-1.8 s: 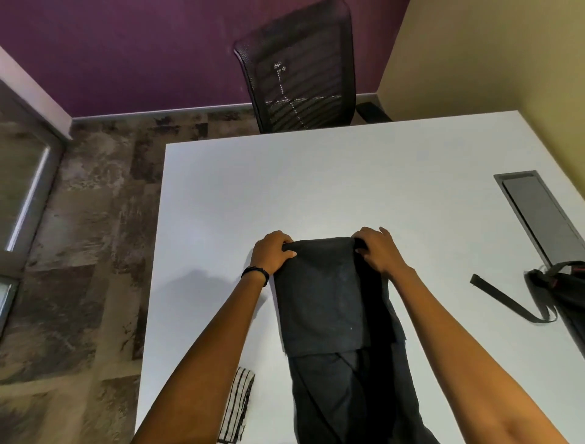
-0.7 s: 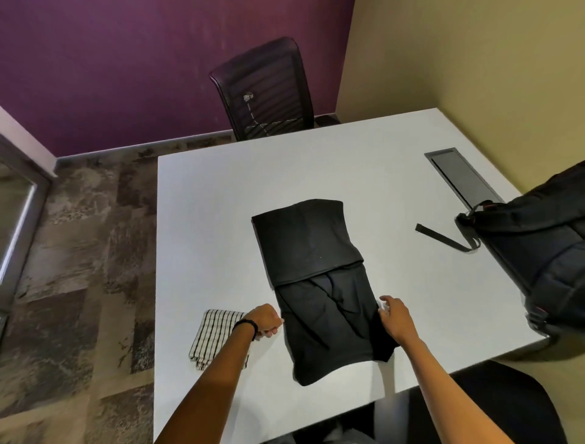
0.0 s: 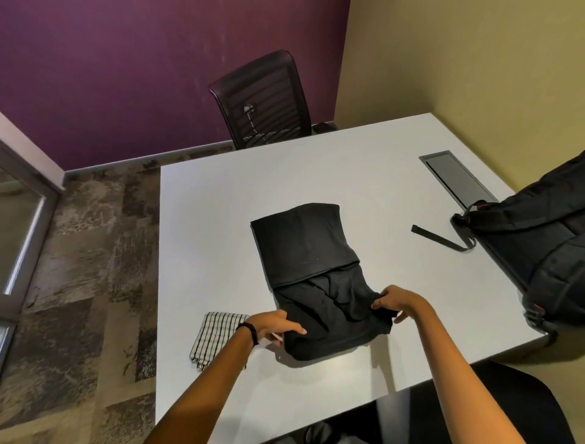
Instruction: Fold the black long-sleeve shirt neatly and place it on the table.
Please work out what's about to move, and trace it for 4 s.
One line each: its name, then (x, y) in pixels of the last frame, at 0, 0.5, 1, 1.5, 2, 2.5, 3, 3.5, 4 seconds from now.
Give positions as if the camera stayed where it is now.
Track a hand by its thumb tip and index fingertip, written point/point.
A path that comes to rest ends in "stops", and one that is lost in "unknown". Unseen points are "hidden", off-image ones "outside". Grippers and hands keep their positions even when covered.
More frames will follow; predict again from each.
black long-sleeve shirt: (315, 279) (306, 240) (305, 240) (302, 241) (300, 240) (302, 239) (301, 239) (298, 240) (282, 258)
left hand: (306, 329)/(298, 325) (274, 246)/(276, 251) (266, 233)/(269, 237) (273, 250)/(261, 246) (264, 257)/(265, 262) (300, 260)/(289, 241) (299, 260)/(287, 243) (290, 263)/(284, 247) (212, 311)/(204, 301)
right hand: (372, 305)/(377, 303) (357, 230)/(359, 230) (340, 212)/(340, 217) (349, 236)/(345, 241) (343, 232)/(344, 234) (309, 236)/(314, 223) (306, 237)/(312, 226) (300, 242)/(311, 227) (277, 281)/(289, 248)

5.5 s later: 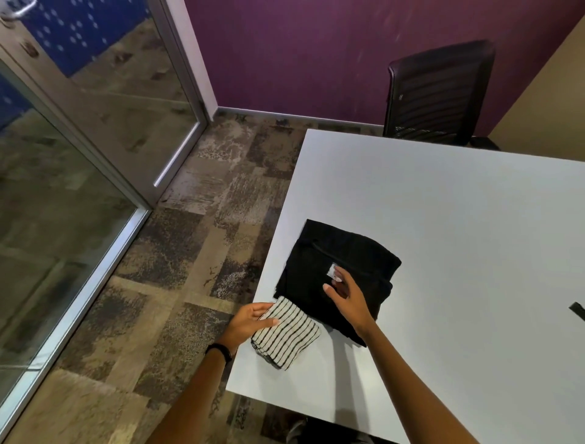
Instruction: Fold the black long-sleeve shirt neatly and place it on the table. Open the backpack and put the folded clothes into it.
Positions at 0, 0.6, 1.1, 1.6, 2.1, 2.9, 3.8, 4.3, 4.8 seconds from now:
black long-sleeve shirt: (338, 276) (345, 278) (345, 278) (345, 278) (341, 270) (331, 269) (329, 266) (339, 270) hidden
folded striped cloth: (285, 332) (325, 306) (349, 276) (346, 263) (344, 262) (333, 261) (331, 256) (338, 256) hidden
left hand: (277, 324)/(278, 307) (312, 292)/(308, 278) (328, 267)/(325, 252) (338, 266)/(339, 244) (343, 276)/(333, 250) (334, 303)/(330, 257) (322, 286)/(320, 250) (453, 270)/(461, 244) outside
right hand: (325, 286)/(334, 268) (338, 312)/(344, 288) (363, 281)/(373, 260) (352, 282)/(354, 258) (337, 310)/(344, 273) (342, 310)/(339, 268) (349, 301)/(346, 270) (503, 318)/(509, 295) outside

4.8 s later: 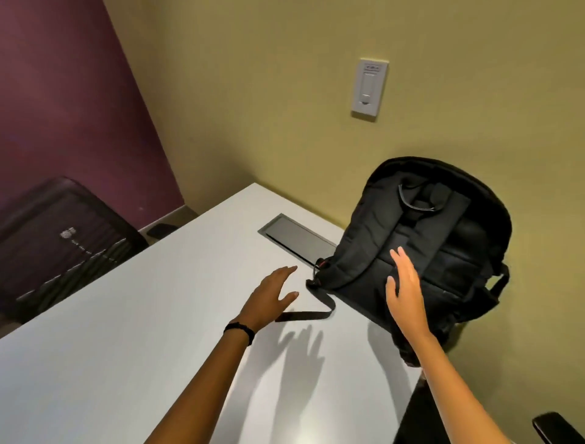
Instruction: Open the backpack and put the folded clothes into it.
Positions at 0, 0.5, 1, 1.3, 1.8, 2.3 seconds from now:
black backpack: (420, 252) (420, 252) (420, 252) (404, 262) (394, 261) (306, 230)
left hand: (297, 290)/(295, 264) (386, 200)/(379, 173) (401, 175)/(394, 147) (388, 179)/(386, 174) (353, 168)/(354, 167) (218, 144)/(222, 140)
right hand: (391, 276)/(392, 249) (504, 230)/(543, 223) (478, 224)/(495, 222) (488, 234)/(488, 225) (472, 242)/(471, 221) (371, 193)/(367, 169)

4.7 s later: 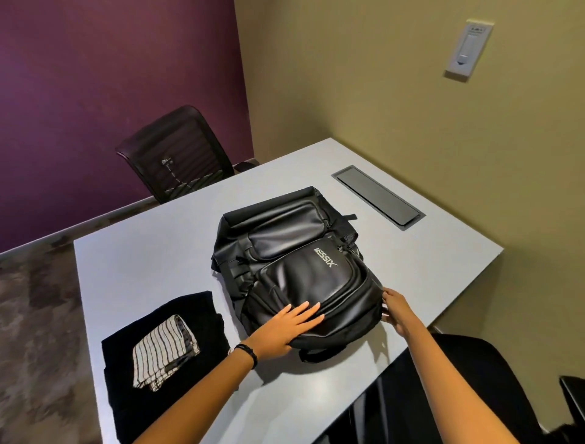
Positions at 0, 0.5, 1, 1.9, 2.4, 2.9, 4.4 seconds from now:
left hand: (287, 333)/(322, 311) (289, 330)/(331, 318) (318, 341)/(331, 303) (339, 272)/(341, 252) (331, 281)/(333, 261) (331, 281)/(332, 261) (344, 320)/(341, 322)
right hand: (380, 297)/(369, 294) (380, 302)/(372, 299) (375, 278)/(364, 267) (355, 259)/(343, 249) (355, 258)/(355, 261) (373, 286)/(378, 285) (364, 305)/(372, 306)

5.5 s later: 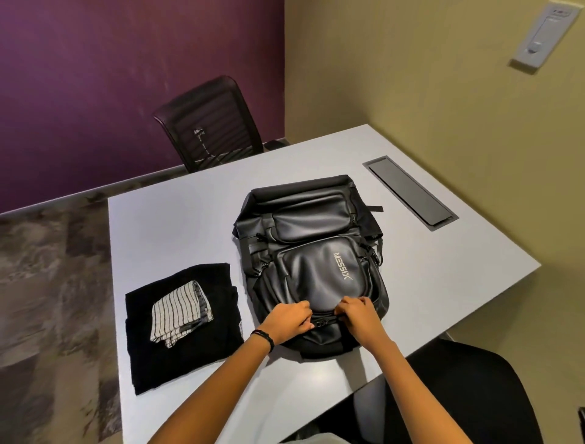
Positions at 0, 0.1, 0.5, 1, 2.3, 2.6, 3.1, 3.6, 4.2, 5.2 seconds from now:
left hand: (313, 320)/(301, 321) (310, 317)/(298, 317) (292, 306)/(280, 304) (255, 281)/(246, 283) (289, 237)/(288, 228) (277, 231)/(279, 220) (234, 300)/(238, 283) (148, 333)/(129, 322) (155, 321)/(124, 323) (165, 320)/(140, 319)
right hand: (344, 314)/(336, 314) (345, 312)/(336, 311) (349, 301)/(342, 300) (352, 285)/(346, 283) (330, 222)/(325, 221) (319, 232)/(315, 216) (338, 305)/(318, 301) (256, 300)/(244, 299) (182, 323)/(171, 299) (189, 343)/(176, 312)

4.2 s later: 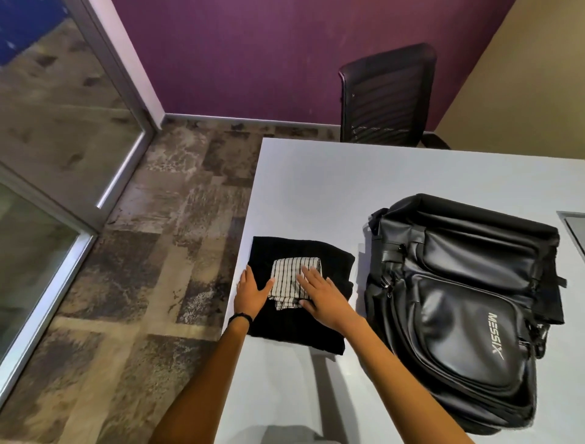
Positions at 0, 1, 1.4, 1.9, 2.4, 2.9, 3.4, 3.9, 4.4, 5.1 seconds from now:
black long-sleeve shirt: (297, 293) (296, 290) (296, 291) (298, 292) (302, 281) (311, 281) (311, 283) (316, 282) stops
folded striped cloth: (294, 281) (295, 281) (296, 282) (298, 283) (307, 267) (304, 254) (305, 256) hidden hidden (307, 257)
left hand: (274, 279)/(247, 264) (281, 282)/(257, 266) (283, 280)/(262, 269) (286, 284)/(262, 263) (298, 285)/(281, 253) (283, 275)/(291, 277) (287, 270)/(297, 278) (238, 254)/(267, 274) (235, 255)/(265, 271) (262, 261)/(287, 284)
right hand: (300, 298)/(298, 269) (295, 317)/(293, 281) (330, 294)/(345, 276) (333, 284)/(333, 291) (299, 271)/(318, 265) (289, 287)/(318, 252) (291, 301)/(323, 264) (312, 291)/(321, 269) (317, 285)/(320, 272) (298, 283)/(326, 262)

